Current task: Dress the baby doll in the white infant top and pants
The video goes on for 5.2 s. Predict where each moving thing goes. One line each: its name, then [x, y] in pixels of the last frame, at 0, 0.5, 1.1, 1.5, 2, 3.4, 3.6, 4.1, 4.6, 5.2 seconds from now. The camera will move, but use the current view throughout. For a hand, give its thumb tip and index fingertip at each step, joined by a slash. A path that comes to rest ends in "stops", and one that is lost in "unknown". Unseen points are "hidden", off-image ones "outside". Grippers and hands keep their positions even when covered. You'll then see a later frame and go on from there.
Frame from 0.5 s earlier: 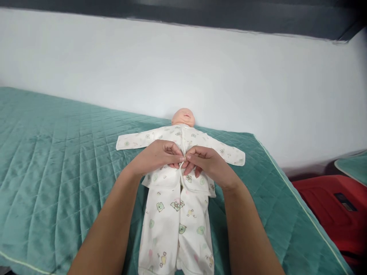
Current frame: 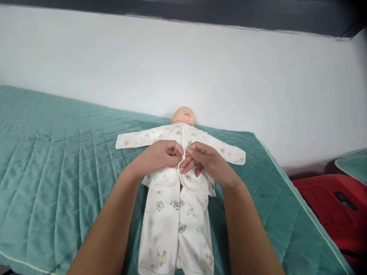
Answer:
white infant top: [182, 150] [182, 150] [182, 150] [182, 151] [179, 149] [179, 153] [181, 158] [181, 161] [179, 162] [181, 167]
left hand: [180, 162]/[182, 159] [178, 160]/[181, 156] [176, 159]/[180, 153] [180, 160]/[179, 155] [150, 135]/[154, 130] unknown
right hand: [188, 149]/[190, 156] [186, 150]/[188, 158] [182, 155]/[187, 156] [186, 152]/[187, 155] [203, 138]/[204, 132] [237, 171]/[244, 158] [222, 184]/[221, 166] [184, 192]/[187, 182] [199, 186]/[196, 186] [196, 193]/[193, 196]

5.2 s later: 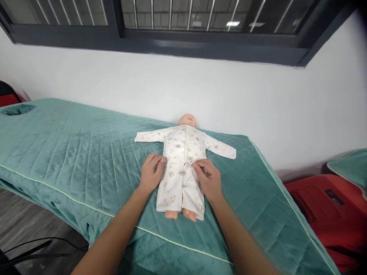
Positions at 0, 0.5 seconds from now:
left hand: [163, 159]/[167, 160] [158, 212]/[161, 203]
right hand: [194, 164]/[192, 168] [183, 221]/[178, 209]

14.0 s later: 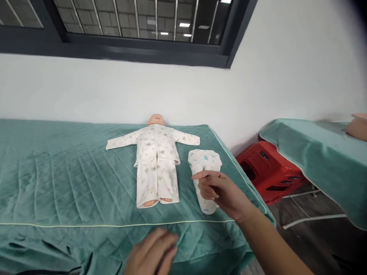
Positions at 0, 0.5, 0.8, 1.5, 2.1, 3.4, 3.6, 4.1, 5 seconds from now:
left hand: [170, 240]/[175, 227] [140, 220]/[144, 207] [137, 207]/[140, 199] [145, 121]/[148, 124] [156, 124]/[158, 124] [155, 124]/[157, 126] [155, 125]/[157, 126] [156, 126]/[158, 127] [159, 124]/[157, 126]
right hand: [203, 178]/[195, 177] [145, 213]/[144, 213] [142, 200]/[141, 203] [161, 125]/[157, 122] [155, 133]/[157, 122] [156, 132]/[156, 127] [158, 129]/[158, 125] [179, 125]/[180, 132] [179, 119]/[178, 131]

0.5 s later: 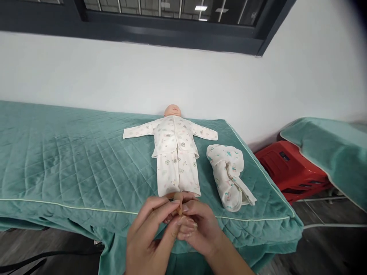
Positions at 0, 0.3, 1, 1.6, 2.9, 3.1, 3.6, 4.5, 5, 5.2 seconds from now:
left hand: [177, 214]/[181, 202] [175, 201]/[180, 194] [168, 111]/[170, 114] [175, 116]/[177, 115] [175, 115]/[177, 117] [175, 117]/[176, 118] [176, 117]/[177, 119] [178, 116]/[176, 117] [177, 113]/[178, 116] [177, 112]/[179, 115]
right hand: [182, 208]/[180, 208] [178, 195]/[178, 198] [184, 117]/[180, 113] [175, 124]/[177, 113] [176, 124]/[175, 119] [178, 121]/[178, 117] [200, 118]/[202, 126] [203, 112]/[200, 124] stops

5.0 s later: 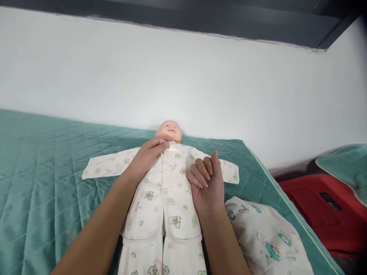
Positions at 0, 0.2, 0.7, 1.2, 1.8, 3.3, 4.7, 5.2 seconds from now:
left hand: [169, 144]/[171, 149] [169, 143]/[173, 148] [169, 148]/[171, 150] [164, 146]/[169, 149] [166, 149]/[169, 154] [164, 169]/[169, 162] [163, 167]/[165, 178] [165, 200]/[167, 197]
right hand: [217, 149]/[212, 174] [216, 150]/[213, 175] [205, 150]/[202, 169] [169, 165]/[169, 149] [170, 164]/[169, 153] [174, 163]/[166, 167] [174, 162]/[169, 174] [170, 180]/[169, 197]

